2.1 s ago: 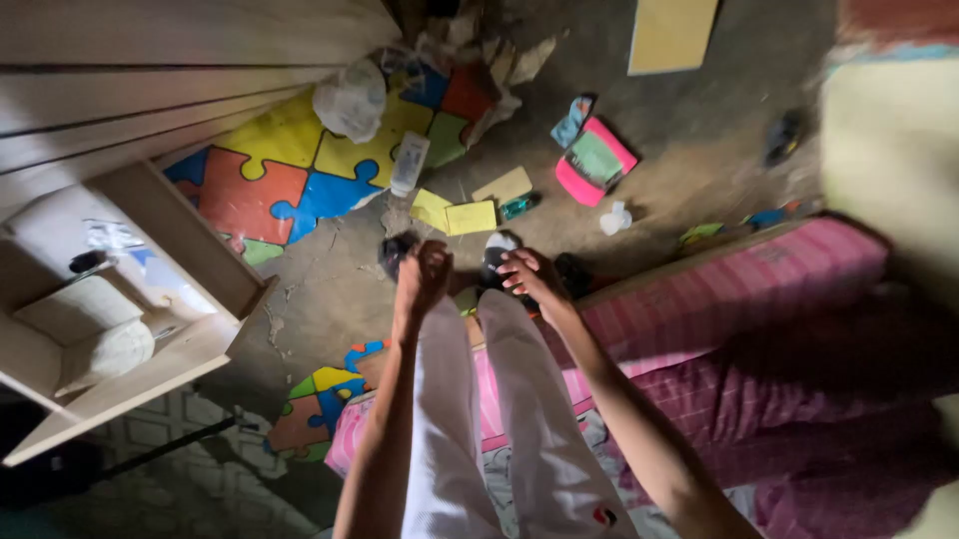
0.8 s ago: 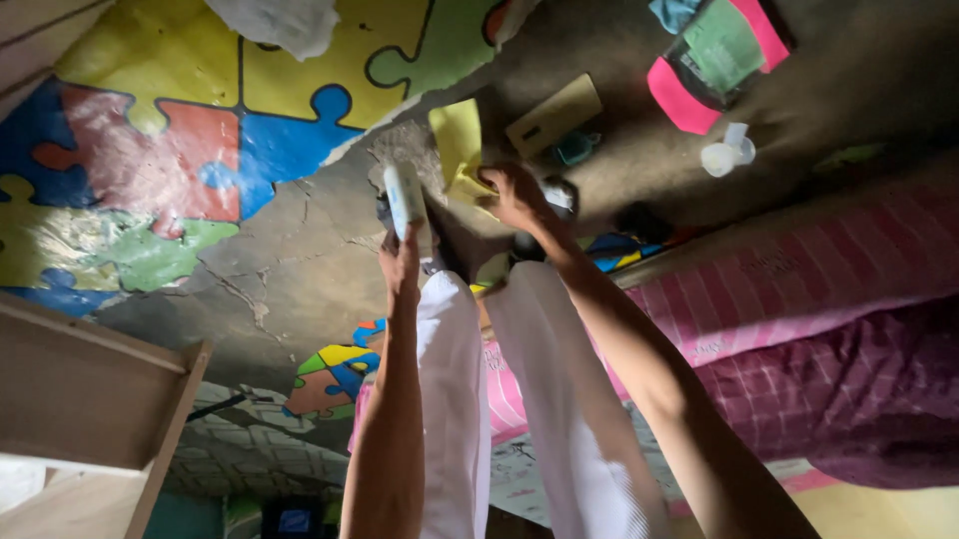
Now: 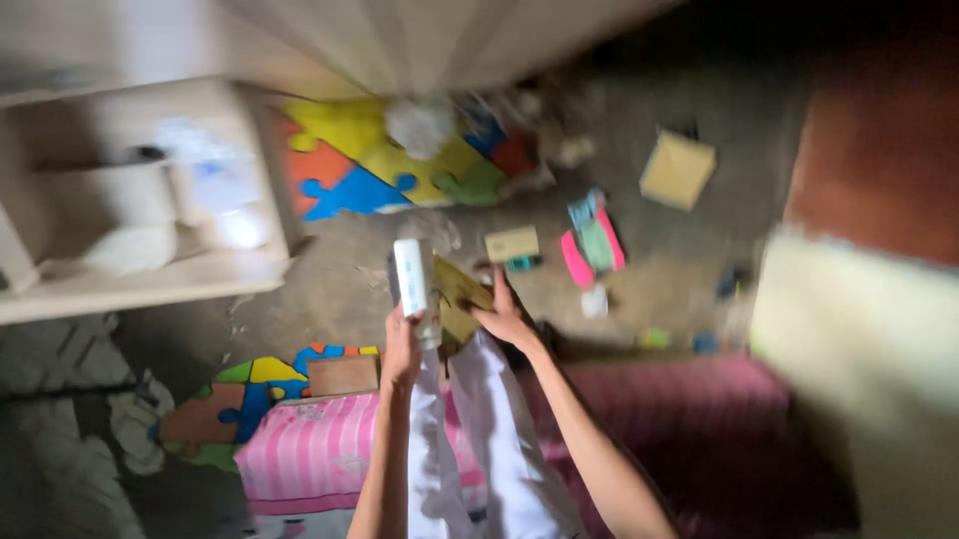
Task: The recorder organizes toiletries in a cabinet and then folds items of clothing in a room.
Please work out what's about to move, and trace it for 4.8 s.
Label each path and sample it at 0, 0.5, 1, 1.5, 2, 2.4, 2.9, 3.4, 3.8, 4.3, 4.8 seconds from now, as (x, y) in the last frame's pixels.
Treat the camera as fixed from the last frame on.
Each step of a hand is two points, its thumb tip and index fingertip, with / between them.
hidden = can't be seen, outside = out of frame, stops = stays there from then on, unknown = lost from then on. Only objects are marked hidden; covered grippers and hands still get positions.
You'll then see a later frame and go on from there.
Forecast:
white lotion bottle: (411, 277) (300, 326) (274, 355) (218, 368) (153, 387) (132, 398) (119, 382) (95, 228) (105, 256) (136, 256) (139, 254)
yellow paper slips: (458, 296) (342, 287) (201, 177) (246, 232) (130, 152) (90, 103) (41, 128) stops
left hand: (418, 309)/(431, 299) (333, 346)/(329, 329) (310, 369)/(310, 358) (236, 376)/(242, 376) (172, 390)/(162, 396) (150, 399)/(138, 406) (110, 384)/(102, 391) (64, 336)/(68, 341) (140, 349)/(143, 351) (142, 348)/(145, 347) (234, 335)/(225, 330)
right hand: (464, 305)/(495, 262) (370, 288)/(374, 282) (230, 186)/(236, 177) (277, 225)/(283, 218) (164, 153)/(162, 129) (130, 96)/(128, 84) (165, 368)/(95, 337) (111, 250)/(82, 219) (123, 271)/(92, 240) (163, 266)/(108, 233) (279, 254)/(277, 237)

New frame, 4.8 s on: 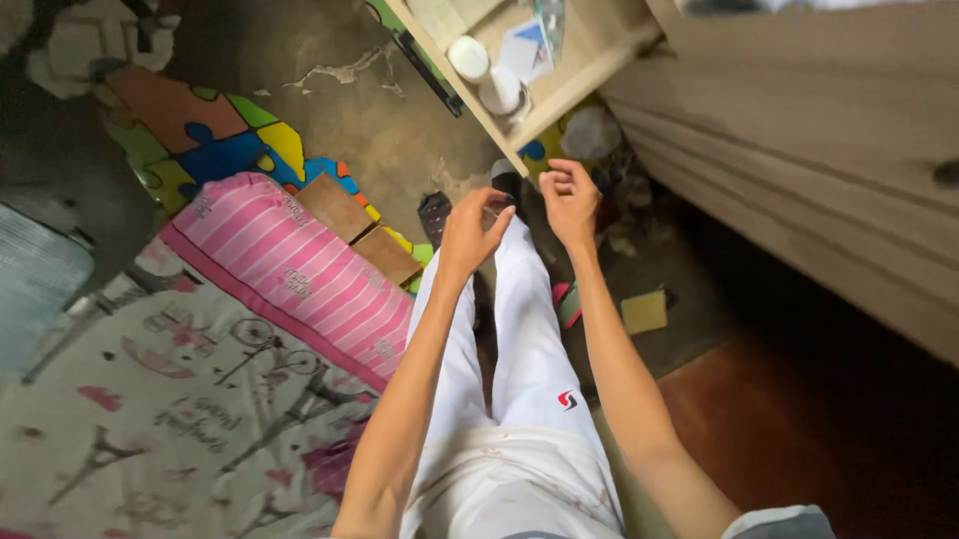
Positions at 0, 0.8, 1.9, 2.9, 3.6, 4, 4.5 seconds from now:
teal perfume bottle: (533, 274) (533, 274) (567, 290) (557, 287) (609, 301) (562, 328) (482, 301)
pink and green zip pouch: (566, 302) (566, 302) (517, 304) (554, 292) (629, 297) (592, 296) (510, 260)
small translucent plastic cup: (536, 339) (536, 339) hidden (552, 333) (647, 334) (623, 339) (528, 316)
left hand: (512, 208)/(503, 195) (564, 312)/(560, 301) (559, 301)/(567, 291) (551, 296)/(555, 288) (624, 311)/(616, 303) (567, 307)/(570, 302) (499, 290)/(495, 284)
right hand: (542, 174)/(549, 161) (556, 332)/(553, 331) (523, 306)/(527, 311) (547, 332)/(545, 323) (647, 308)/(631, 312) (603, 321)/(605, 309) (521, 318)/(525, 274)

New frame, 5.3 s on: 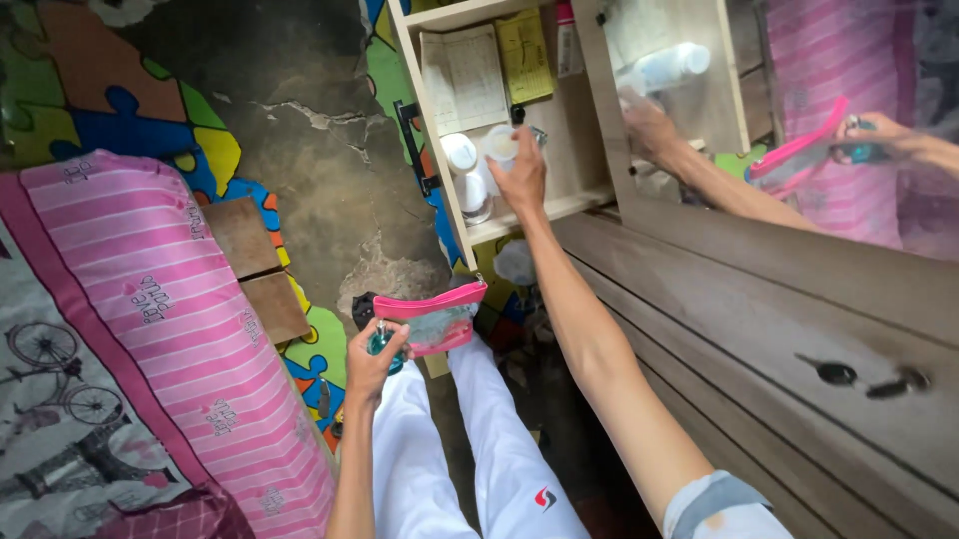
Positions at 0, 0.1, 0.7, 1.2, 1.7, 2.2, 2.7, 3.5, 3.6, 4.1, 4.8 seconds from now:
teal perfume bottle: (387, 349) (394, 343) (397, 334) (398, 336) (405, 316) (425, 298) (504, 247) (428, 45) (425, 39) stops
pink and green zip pouch: (430, 320) (439, 316) (443, 308) (455, 310) (467, 286) (470, 261) (499, 234) (488, 245) (486, 239) (492, 230) (561, 150)
small translucent plastic cup: (502, 145) (483, 141) stops
left hand: (407, 331)/(402, 334) (412, 327)/(411, 330) (417, 320)/(415, 324) (421, 319)/(419, 324) (430, 296)/(428, 300) (396, 263)/(442, 277) (436, 226)/(481, 228) (460, 227)/(468, 231) (461, 228)/(465, 228) (469, 222)/(467, 217) (477, 236)/(478, 228)
right hand: (487, 158)/(512, 137) (472, 160)/(490, 129) (419, 48)/(437, 68) (519, 59)/(526, 45) (492, 160)/(496, 148) (449, 280)/(477, 250) (503, 260)/(506, 219) (428, 69)/(423, 28) (434, 68)/(426, 27) (537, 231)/(534, 200) (578, 153)/(572, 150)

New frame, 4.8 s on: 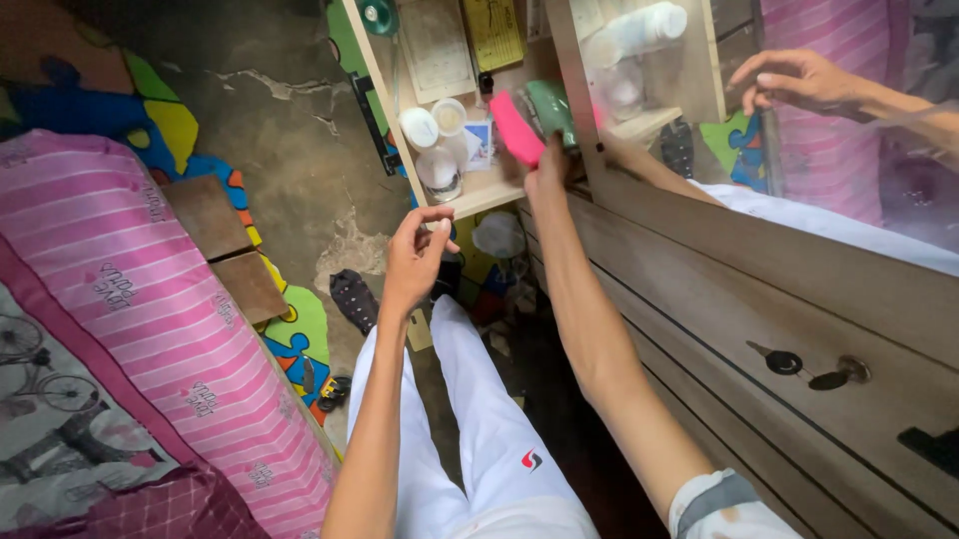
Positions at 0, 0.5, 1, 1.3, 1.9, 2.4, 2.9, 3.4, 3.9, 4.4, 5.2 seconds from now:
pink and green zip pouch: (542, 120) (527, 120) (539, 143) stops
light blue packet: hidden hidden hidden hidden (444, 430) (451, 393) (428, 352) (437, 362) (478, 388) (436, 330) (460, 458)
gold phone case: (418, 329) (418, 329) (418, 329) (418, 329) (418, 329) (418, 329) (418, 329) (418, 329) (418, 329) (437, 328) (460, 469)
tan square notebook: hidden hidden hidden hidden hidden (511, 404) (511, 404) (511, 404) (511, 404) (510, 384) (474, 448)
left hand: (448, 224)/(449, 214) (411, 278)/(411, 267) (432, 359)/(429, 348) (463, 391)/(458, 382) (431, 438)/(430, 433) (437, 403)/(436, 402) (445, 386)/(445, 387) (441, 404)/(440, 405) (487, 420)/(479, 424) (509, 400)/(513, 398) (467, 459)/(470, 455)
right hand: (557, 125)/(551, 122) (501, 169)/(521, 145) (455, 361)/(455, 353) (464, 401)/(465, 395) (487, 406)/(488, 405) (463, 386)/(453, 371) (436, 333)/(421, 328) (447, 349)/(440, 344) (486, 379)/(483, 367) (451, 314)/(424, 307) (460, 446)/(460, 437)

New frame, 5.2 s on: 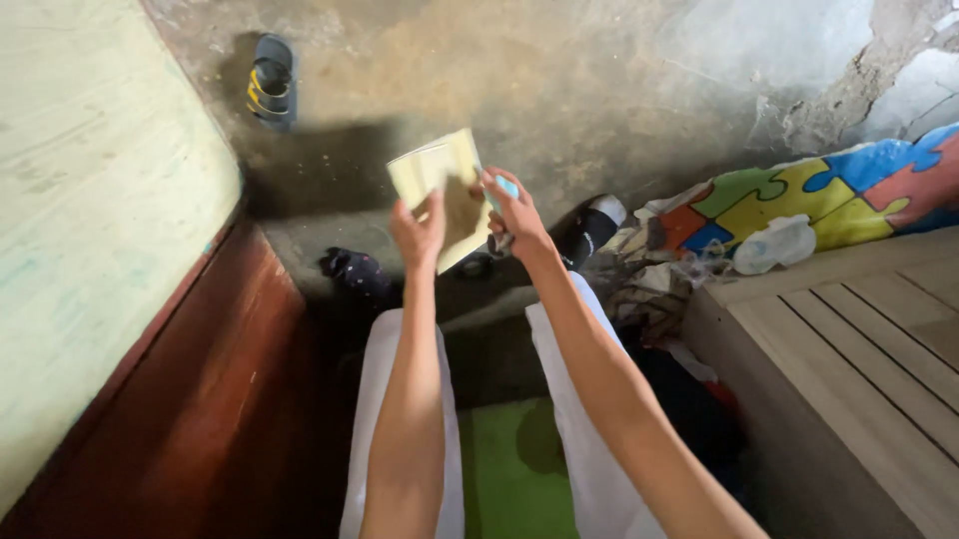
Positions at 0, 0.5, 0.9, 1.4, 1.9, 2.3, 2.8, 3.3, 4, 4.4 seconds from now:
light blue packet: (503, 189) (503, 215) (502, 233) (842, 324) outside outside outside outside outside outside
gold phone case: (445, 183) (375, 233) (379, 264) (710, 306) outside outside outside outside outside outside
tan square notebook: (442, 201) (384, 239) (400, 276) (670, 302) outside outside outside outside outside outside
black square plastic frame: (478, 265) (478, 265) (486, 226) (712, 253) outside outside outside outside outside outside
left hand: (435, 189)/(423, 190) (372, 234)/(368, 233) (384, 269)/(376, 270) (663, 290)/(634, 270) outside outside outside outside outside outside
right hand: (487, 178)/(485, 173) (478, 257)/(480, 253) (487, 241)/(505, 224) (772, 299)/(777, 286) outside outside outside outside outside outside

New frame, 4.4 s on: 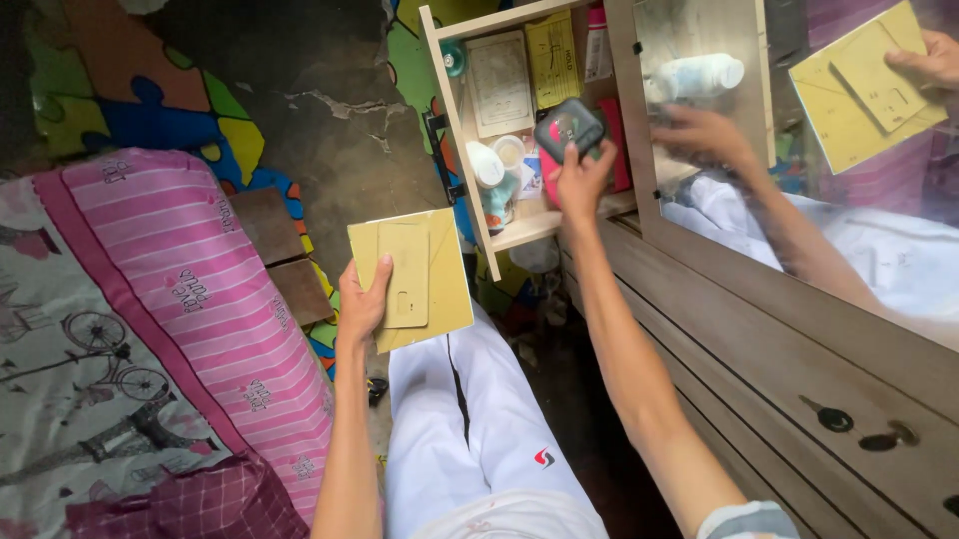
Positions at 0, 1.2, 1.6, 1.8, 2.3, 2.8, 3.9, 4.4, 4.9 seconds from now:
gold phone case: (402, 275) (426, 236) (428, 239) (463, 229) (555, 201) (547, 203) hidden hidden hidden
tan square notebook: (411, 279) (553, 118) (536, 73) (536, 73) (536, 73) (536, 73) hidden hidden hidden
light wooden drawer: (532, 127) (532, 127) (532, 127) (532, 127) (532, 127) (540, 127) (600, 129) stops
left hand: (390, 257)/(393, 251) (403, 220)/(425, 212) (409, 228)/(426, 224) (450, 222)/(462, 219) (498, 251)/(469, 226) (512, 252)/(497, 222) (449, 302)/(452, 291) (380, 370)/(377, 360) outside
right hand: (570, 142)/(589, 133) (569, 138)/(560, 133) (544, 120)/(545, 124) (500, 237)/(495, 231) (555, 208)/(550, 207) (465, 300)/(468, 274) (583, 224)/(614, 202) (378, 372)/(374, 357) outside

